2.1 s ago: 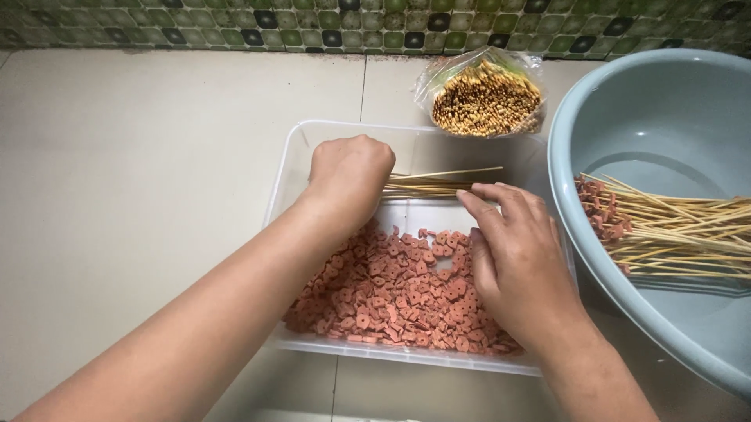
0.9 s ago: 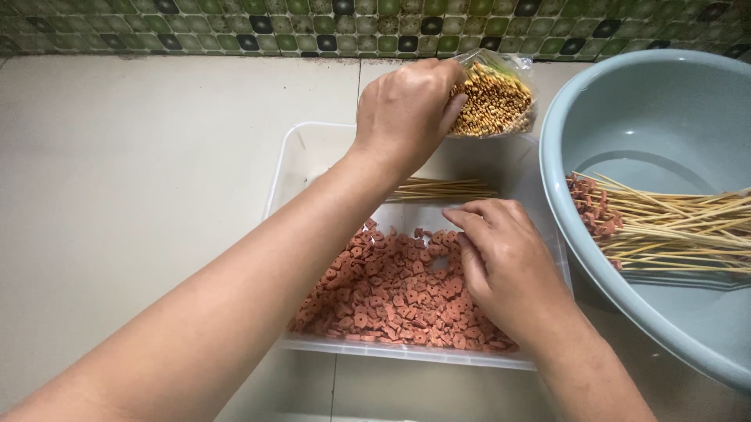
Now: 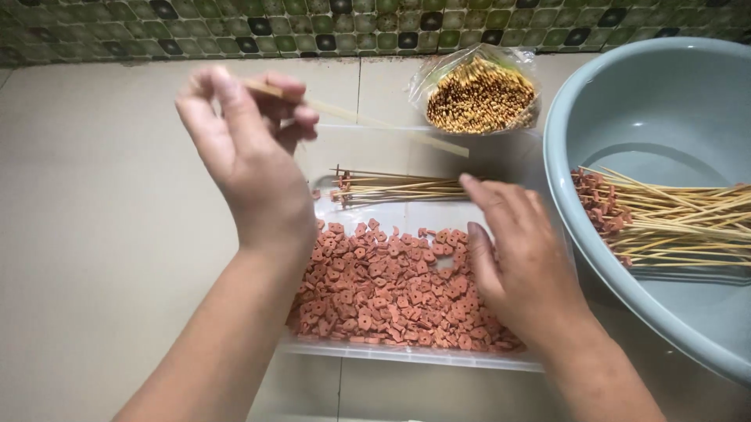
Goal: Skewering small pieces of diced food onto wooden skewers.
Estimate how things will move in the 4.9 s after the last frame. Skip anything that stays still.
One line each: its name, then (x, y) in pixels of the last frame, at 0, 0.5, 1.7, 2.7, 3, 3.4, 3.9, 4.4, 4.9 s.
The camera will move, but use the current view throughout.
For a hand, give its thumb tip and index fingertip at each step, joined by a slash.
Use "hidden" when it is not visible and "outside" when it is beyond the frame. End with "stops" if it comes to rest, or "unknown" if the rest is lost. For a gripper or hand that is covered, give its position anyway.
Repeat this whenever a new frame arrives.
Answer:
thin wooden skewer: (358, 118) (426, 204) (424, 200) (425, 200) (457, 182) (431, 192) (430, 198) stops
small pink sausage slice: hidden hidden hidden hidden (450, 265) (393, 169) (376, 157) stops
left hand: (219, 78)/(242, 75) (369, 176)/(388, 169) (483, 333)/(474, 319) (476, 330)/(480, 332) (459, 257)/(446, 262) (390, 166)/(395, 177) (377, 156)/(375, 169) (370, 153)/(370, 165) (367, 161)/(365, 168)
right hand: (471, 230)/(465, 178) (469, 243)/(446, 206) (476, 239)/(449, 205) (471, 238)/(449, 207) (489, 224)/(473, 190) (474, 243)/(442, 193) (471, 248)/(439, 199) (473, 248)/(439, 200) (480, 253)/(439, 201)

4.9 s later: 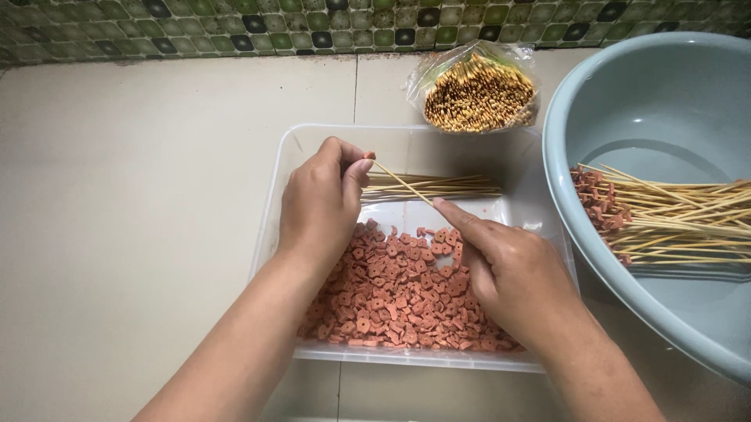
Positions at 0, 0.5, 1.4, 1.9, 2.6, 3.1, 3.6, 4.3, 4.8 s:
thin wooden skewer: (427, 200) (426, 204) (424, 199) (415, 211) (381, 240) stops
thin wooden skewer: hidden hidden hidden hidden hidden hidden hidden (393, 159) (377, 195)
small pink sausage slice: (370, 156) (377, 171) hidden hidden hidden hidden hidden hidden hidden
left hand: (364, 161)/(362, 168) (377, 169)/(377, 171) (408, 208)/(414, 199) (387, 213)/(381, 202) (455, 103)/(443, 89) (429, 79)/(418, 94) (421, 104)/(419, 104) (351, 173)/(351, 172) (283, 179)/(291, 182)
right hand: (479, 253)/(437, 201) (484, 262)/(435, 207) (478, 237)/(454, 198) (481, 240)/(453, 207) (458, 243)/(432, 220) (442, 234)/(420, 217) (445, 233)/(423, 220) (429, 234)/(408, 208) (447, 225)/(436, 191)

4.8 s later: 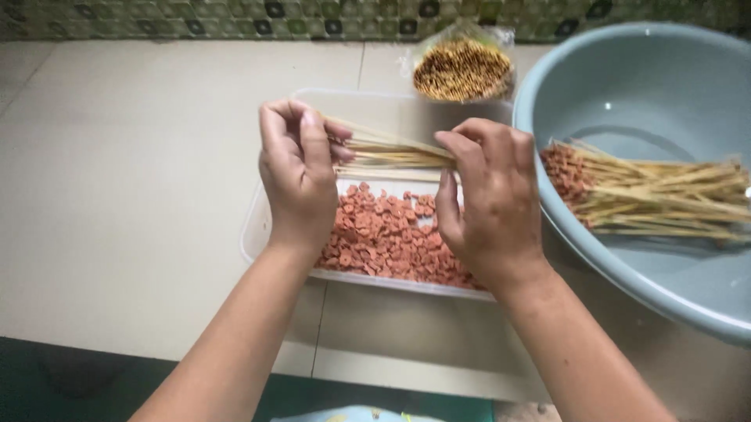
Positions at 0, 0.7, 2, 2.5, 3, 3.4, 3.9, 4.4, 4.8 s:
thin wooden skewer: (390, 137) (415, 173) (423, 196) (420, 198) (418, 202) (417, 202) (417, 201) (421, 180) (419, 181)
left hand: (308, 115)/(313, 122) (392, 183)/(398, 180) (439, 291)/(445, 294) (438, 306)/(439, 290) (450, 310)/(436, 290) (446, 304)/(435, 294) (447, 285)/(447, 280) (379, 152)/(385, 159) (361, 142)/(372, 145)
right hand: (451, 172)/(443, 136) (443, 193)/(438, 189) (451, 218)/(442, 203) (450, 221)/(441, 204) (444, 222)/(437, 210) (445, 222)/(437, 208) (447, 223)/(439, 208) (459, 222)/(432, 178) (459, 224)/(432, 182)

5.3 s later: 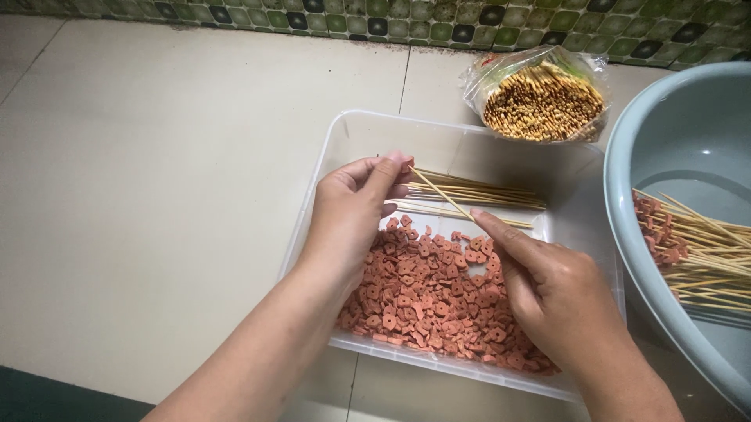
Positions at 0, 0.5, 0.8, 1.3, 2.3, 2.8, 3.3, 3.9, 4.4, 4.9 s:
thin wooden skewer: (465, 213) (465, 214) (465, 213) (463, 208) (454, 191) (447, 198) (480, 216) (461, 188) (459, 190) hidden
small pink sausage slice: (408, 164) (415, 170) (416, 173) (396, 164) (379, 165) hidden hidden hidden hidden hidden
left hand: (398, 155)/(412, 162) (413, 167)/(412, 171) (415, 169)/(412, 170) (393, 160)/(390, 160) (371, 162)/(375, 162) (384, 154)/(373, 138) (439, 231)/(460, 225) (416, 196)/(432, 186) (414, 193)/(427, 186) (420, 196)/(436, 189)
right hand: (505, 262)/(479, 216) (506, 262)/(480, 215) (507, 264)/(479, 214) (509, 250)/(501, 206) (515, 254)/(495, 214) (512, 262)/(487, 224) (516, 270)/(480, 226) (506, 261)/(490, 225) stops

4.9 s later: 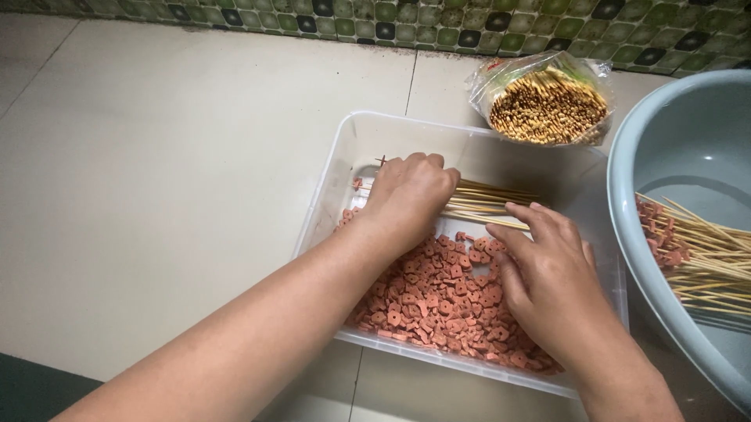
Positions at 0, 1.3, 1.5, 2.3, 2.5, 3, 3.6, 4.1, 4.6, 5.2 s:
thin wooden skewer: hidden hidden hidden hidden hidden hidden (505, 166) (479, 189) (461, 200) (457, 206)
left hand: (424, 195)/(440, 189) (494, 96)/(510, 87) (496, 90)/(512, 81) (486, 76)/(505, 75) (497, 73)/(518, 69) (607, 37)/(599, 26) (454, 87)/(461, 97) (490, 262)/(481, 265) (498, 358)/(475, 320) (493, 349)/(478, 302)
right hand: (501, 259)/(489, 227) (502, 266)/(488, 235) (501, 267)/(488, 236) (500, 266)/(483, 236) (500, 267)/(484, 235) (500, 267)/(483, 234) (519, 241)/(524, 186) (549, 254)/(514, 209) (519, 242)/(502, 216) (514, 246)/(497, 221)

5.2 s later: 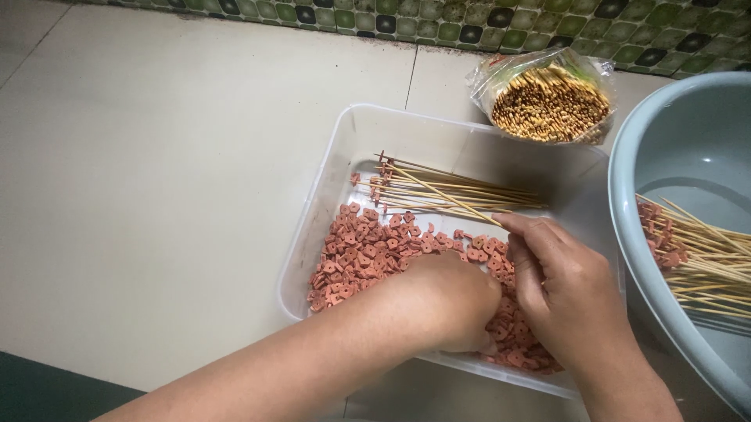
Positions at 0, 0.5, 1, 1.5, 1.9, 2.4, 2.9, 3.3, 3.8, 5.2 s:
thin wooden skewer: (459, 204) (459, 207) (458, 208) (458, 208) (459, 209) (459, 210) (459, 209) (489, 184) (481, 195) (479, 201)
small pink sausage slice: hidden hidden hidden hidden hidden hidden hidden (483, 229) (429, 143) (426, 147)
left hand: (493, 349)/(477, 302) (461, 355)/(464, 310) (450, 313)/(477, 327) (466, 331)/(485, 322) (472, 343)/(489, 325) (475, 357)/(478, 352) (463, 324)/(491, 329) (485, 233)/(491, 225) (426, 146)/(433, 128) (431, 151)/(433, 134)
right hand: (516, 245)/(499, 220) (513, 247)/(497, 219) (512, 248)/(496, 222) (511, 247)/(497, 221) (511, 249)/(495, 222) (511, 250)/(496, 226) (510, 247)/(497, 223) (538, 236)/(516, 203) (524, 251)/(501, 204) (526, 261)/(497, 213)

